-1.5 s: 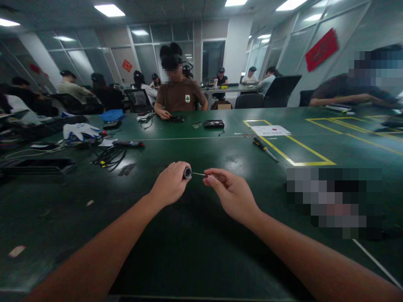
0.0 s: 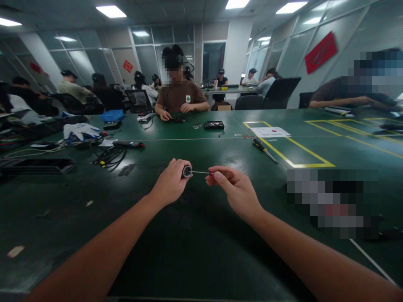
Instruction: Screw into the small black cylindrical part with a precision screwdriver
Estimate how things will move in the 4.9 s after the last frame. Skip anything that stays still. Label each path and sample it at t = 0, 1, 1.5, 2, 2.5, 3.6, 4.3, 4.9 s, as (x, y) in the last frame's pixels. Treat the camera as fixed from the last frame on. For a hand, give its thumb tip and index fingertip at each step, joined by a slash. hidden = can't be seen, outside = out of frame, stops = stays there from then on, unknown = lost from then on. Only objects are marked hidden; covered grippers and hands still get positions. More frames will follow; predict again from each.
amber-handled precision screwdriver: (210, 174) (215, 174) (222, 175) (214, 177) (209, 172) (207, 173) (211, 174) (207, 183)
left hand: (188, 174)/(190, 170) (183, 175)/(190, 173) (179, 170)/(187, 168) (181, 169)/(188, 168) (178, 167)/(185, 166) (183, 170)/(189, 168) stops
right hand: (214, 173)/(209, 170) (217, 167)/(214, 172) (222, 160)/(220, 173) (217, 167)/(214, 175) (210, 174)/(209, 170) (208, 175)/(205, 171) (210, 176)/(207, 172) (208, 187)/(201, 181)

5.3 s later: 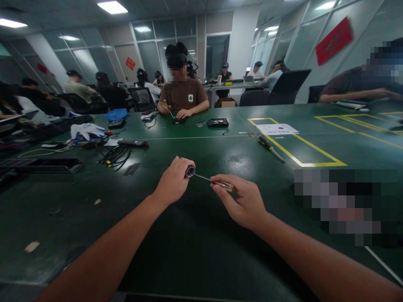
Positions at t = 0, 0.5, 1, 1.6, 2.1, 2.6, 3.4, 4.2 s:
right hand: (215, 186)/(208, 181) (213, 187)/(206, 181) (214, 187)/(207, 180) (214, 188)/(207, 182) (212, 190)/(205, 185) (213, 187)/(207, 181) (215, 179)/(212, 175) (219, 166)/(215, 174)

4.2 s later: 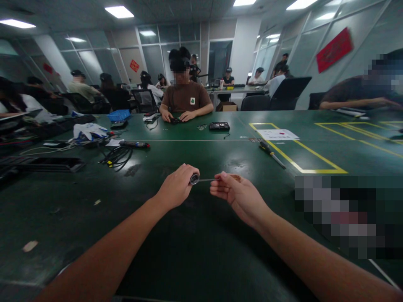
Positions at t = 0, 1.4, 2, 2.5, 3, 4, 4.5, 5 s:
amber-handled precision screwdriver: (217, 179) (219, 180) (220, 182) (219, 183) (219, 185) (215, 186) stops
right hand: (220, 171)/(216, 178) (221, 173)/(218, 179) (219, 180)/(215, 179) (217, 181)/(214, 184) (216, 185)/(211, 184) (214, 187)/(205, 185) stops

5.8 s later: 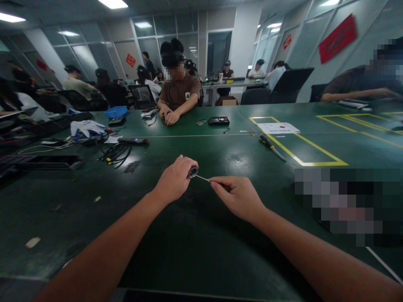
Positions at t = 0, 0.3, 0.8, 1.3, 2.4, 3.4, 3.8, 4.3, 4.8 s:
amber-handled precision screwdriver: (215, 183) (216, 182) (214, 183) (216, 181) (213, 183) (217, 176) (214, 174) stops
left hand: (189, 172)/(196, 170) (189, 172)/(196, 171) (189, 172)/(196, 171) (189, 172)/(197, 171) (189, 173)/(197, 171) (185, 172)/(191, 170) (185, 179)/(187, 178) (190, 181)/(191, 180) (192, 178)/(193, 177)
right hand: (213, 183)/(204, 183) (214, 182)/(205, 183) (212, 183)/(204, 183) (214, 182)/(205, 183) (211, 184)/(201, 183) (215, 177)/(211, 177) (214, 177)/(212, 174) (214, 176)/(212, 175) (215, 174)/(212, 173)

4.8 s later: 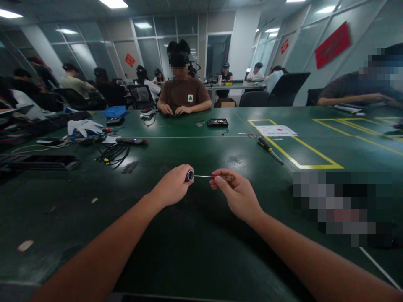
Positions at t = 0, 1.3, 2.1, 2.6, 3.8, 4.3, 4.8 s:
amber-handled precision screwdriver: (213, 177) (218, 173) (212, 181) (219, 173) (218, 175) (220, 176) (222, 177)
left hand: (192, 180)/(192, 179) (190, 175)/(195, 174) stops
right hand: (215, 177)/(212, 175) (225, 168)/(220, 171) (211, 188)/(205, 182) (225, 172)/(220, 170) (224, 171)/(219, 171) (219, 177)/(216, 174) (223, 175)/(219, 174)

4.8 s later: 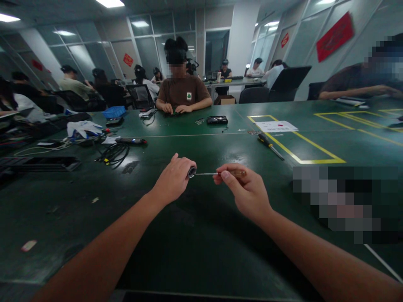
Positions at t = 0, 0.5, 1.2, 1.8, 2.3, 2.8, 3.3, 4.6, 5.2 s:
amber-handled precision screwdriver: (220, 174) (217, 176) (213, 181) (214, 180) (213, 180) (215, 179) (215, 182) (213, 184) (215, 180)
right hand: (221, 172)/(217, 171) (216, 178)/(211, 174) (212, 184)/(204, 182) (213, 184)/(207, 182) (213, 186)/(207, 183) (213, 184)/(207, 181) (215, 185)/(208, 183) (212, 189)/(206, 186) (214, 185)/(208, 183)

